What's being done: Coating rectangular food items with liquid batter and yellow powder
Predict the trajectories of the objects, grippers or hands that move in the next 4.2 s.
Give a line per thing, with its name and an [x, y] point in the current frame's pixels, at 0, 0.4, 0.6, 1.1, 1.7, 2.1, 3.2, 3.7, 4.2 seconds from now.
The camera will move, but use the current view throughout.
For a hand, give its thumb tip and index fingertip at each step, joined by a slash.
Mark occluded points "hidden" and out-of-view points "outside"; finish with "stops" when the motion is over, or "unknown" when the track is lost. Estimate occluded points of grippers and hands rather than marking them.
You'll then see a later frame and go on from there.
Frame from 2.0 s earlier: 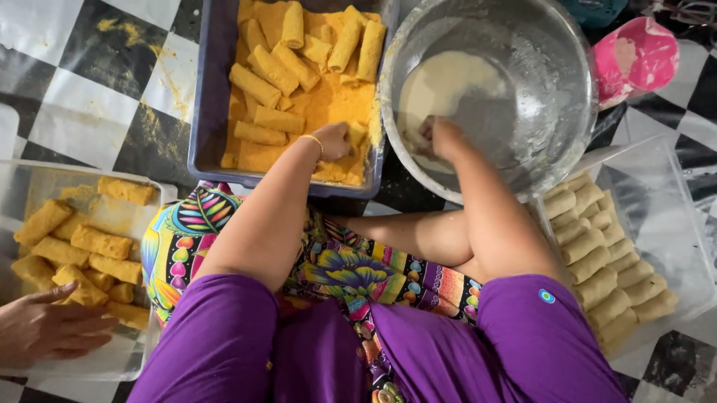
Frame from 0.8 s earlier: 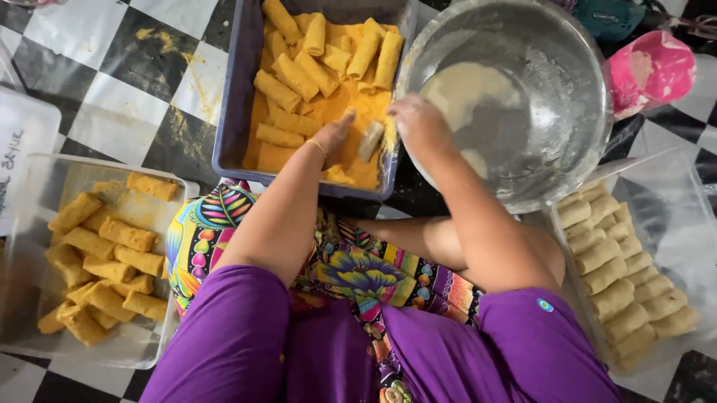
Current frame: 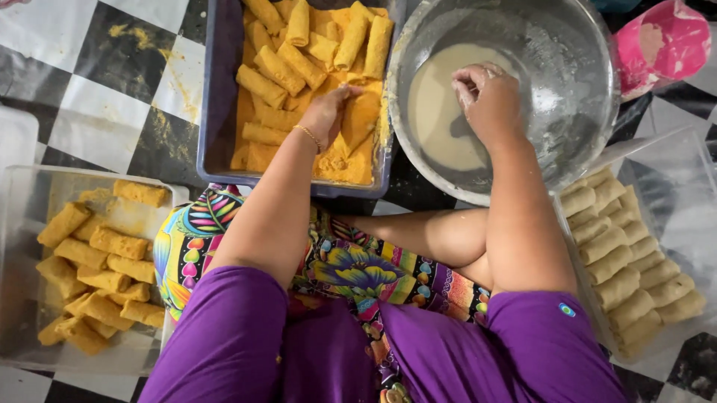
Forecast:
small food roll: [357, 125] [363, 140] [350, 148] [350, 148] [350, 148] [350, 148] [350, 148] [350, 148] [349, 154]
pair of yellow coated rolls: [272, 125] [272, 125] [272, 125] [272, 125] [272, 125] [292, 126] [328, 133] [324, 129] [344, 130]
left hand: [348, 88]/[358, 96] [359, 157]/[349, 145] [346, 139]/[336, 144] [321, 132]/[329, 136] [339, 114]/[323, 120] [281, 114]/[264, 121] [343, 119]/[327, 118] [358, 122]/[337, 105] [370, 142]/[359, 115]
right hand: [458, 85]/[457, 77] [463, 86]/[462, 77] [480, 76]/[478, 63] [471, 103]/[471, 94] [470, 106]/[470, 97] [469, 107]/[469, 98] [463, 111]/[464, 99] [463, 110]/[462, 97] [456, 115]/[458, 102]

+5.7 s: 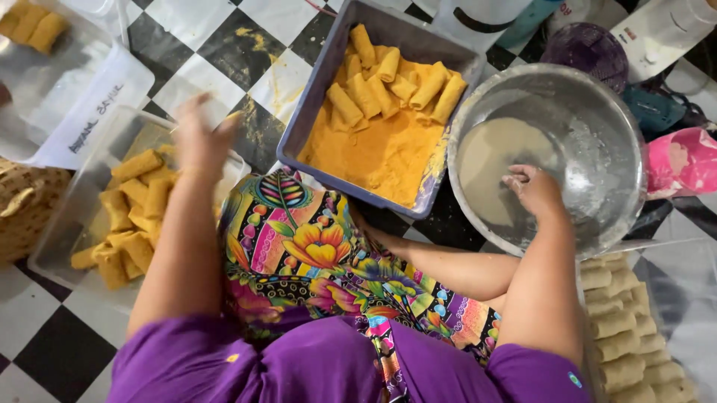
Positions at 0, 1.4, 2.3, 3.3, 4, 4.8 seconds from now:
bunch of yellow coated rolls: [363, 98] [354, 124] [344, 147] [358, 141] [373, 97] [161, 155]
left hand: [243, 123]/[214, 101] [366, 110]/[354, 98] [358, 140]/[349, 120] [370, 119]/[346, 112] [372, 110]/[364, 87] [190, 137]/[150, 125]

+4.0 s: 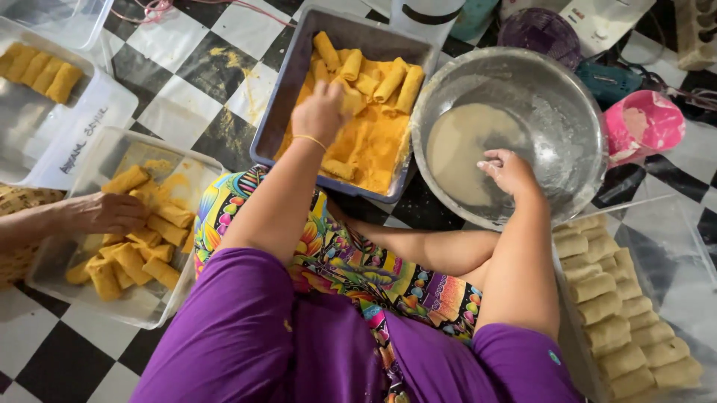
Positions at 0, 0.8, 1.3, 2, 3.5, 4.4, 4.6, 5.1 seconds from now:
bunch of yellow coated rolls: [338, 101] [146, 179] hidden hidden hidden hidden hidden hidden
bunch of yellow coated rolls: [333, 58] [333, 58] [340, 49] [330, 50] [199, 84] hidden hidden hidden
left hand: [343, 114]/[332, 93] [173, 160]/[134, 153] [359, 59]/[349, 44] [338, 60]/[317, 38] [215, 76]/[206, 71] [334, 89]/[319, 77] [327, 104]/[322, 86] [316, 122]/[316, 102]

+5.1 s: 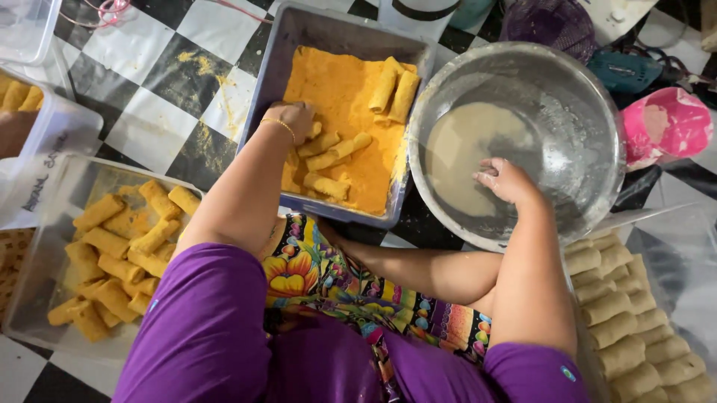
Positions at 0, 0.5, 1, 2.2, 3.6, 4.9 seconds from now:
bunch of yellow coated rolls: [319, 141] [337, 152] [332, 150] [95, 207] hidden hidden
pair of yellow coated rolls: [326, 185] [326, 185] [326, 185] [326, 185] [302, 135] hidden
left hand: [304, 136]/[304, 114] [362, 154]/[340, 130] [337, 168]/[330, 133] [107, 187]/[59, 205] [311, 134]/[314, 144] [406, 82]/[392, 69]

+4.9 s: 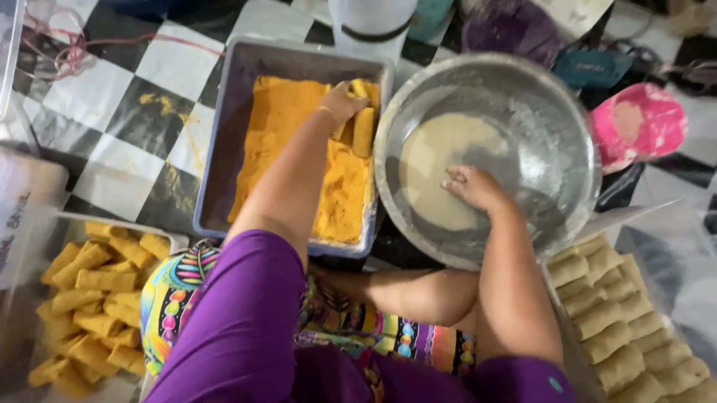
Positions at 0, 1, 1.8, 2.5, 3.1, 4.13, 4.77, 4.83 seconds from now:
bunch of yellow coated rolls: [357, 112] [303, 212] [312, 215] [306, 197] [310, 164] hidden hidden hidden
left hand: [367, 106]/[352, 93] [298, 234]/[289, 198] [316, 234]/[313, 211] [306, 205]/[308, 183] [305, 157]/[306, 149] [100, 170]/[81, 180] [222, 127]/[209, 126] [219, 125]/[205, 123]
right hand: [450, 187]/[450, 175] [442, 188]/[447, 175] [444, 187]/[450, 176] [442, 187]/[448, 175] [446, 181]/[455, 174] [581, 214]/[580, 219] [582, 220]/[593, 208] [584, 219]/[596, 215]

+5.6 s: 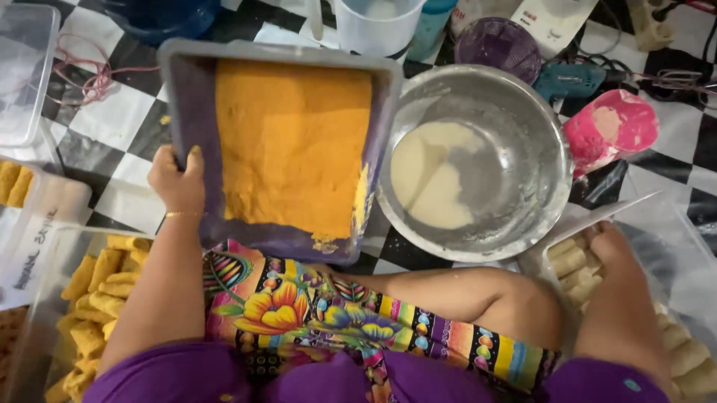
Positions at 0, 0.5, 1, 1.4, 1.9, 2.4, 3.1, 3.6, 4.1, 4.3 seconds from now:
purple plastic tray: [280, 151] [260, 147] [254, 138] [251, 148] [252, 141] [250, 138] [272, 145] stops
bunch of pale uncoated rolls: [583, 244] [588, 240] [585, 245] [588, 237] [600, 230] [619, 230] [526, 174] [485, 147] stops
left hand: [192, 155]/[182, 164] [177, 160]/[170, 170] [181, 141]/[171, 154] [191, 150]/[178, 157] [197, 160]/[177, 146] [196, 163]/[182, 164] [277, 141]/[261, 122] [300, 156]/[287, 145] [305, 171]/[299, 159] [307, 171]/[301, 160]
right hand: [587, 228]/[591, 229] [601, 223]/[597, 222] [589, 228]/[595, 226] [583, 245]/[609, 222] [582, 245]/[602, 218] [605, 237]/[627, 223] [531, 163]/[528, 155] [453, 161]/[461, 149] [426, 178]/[425, 179] [416, 198]/[424, 176]

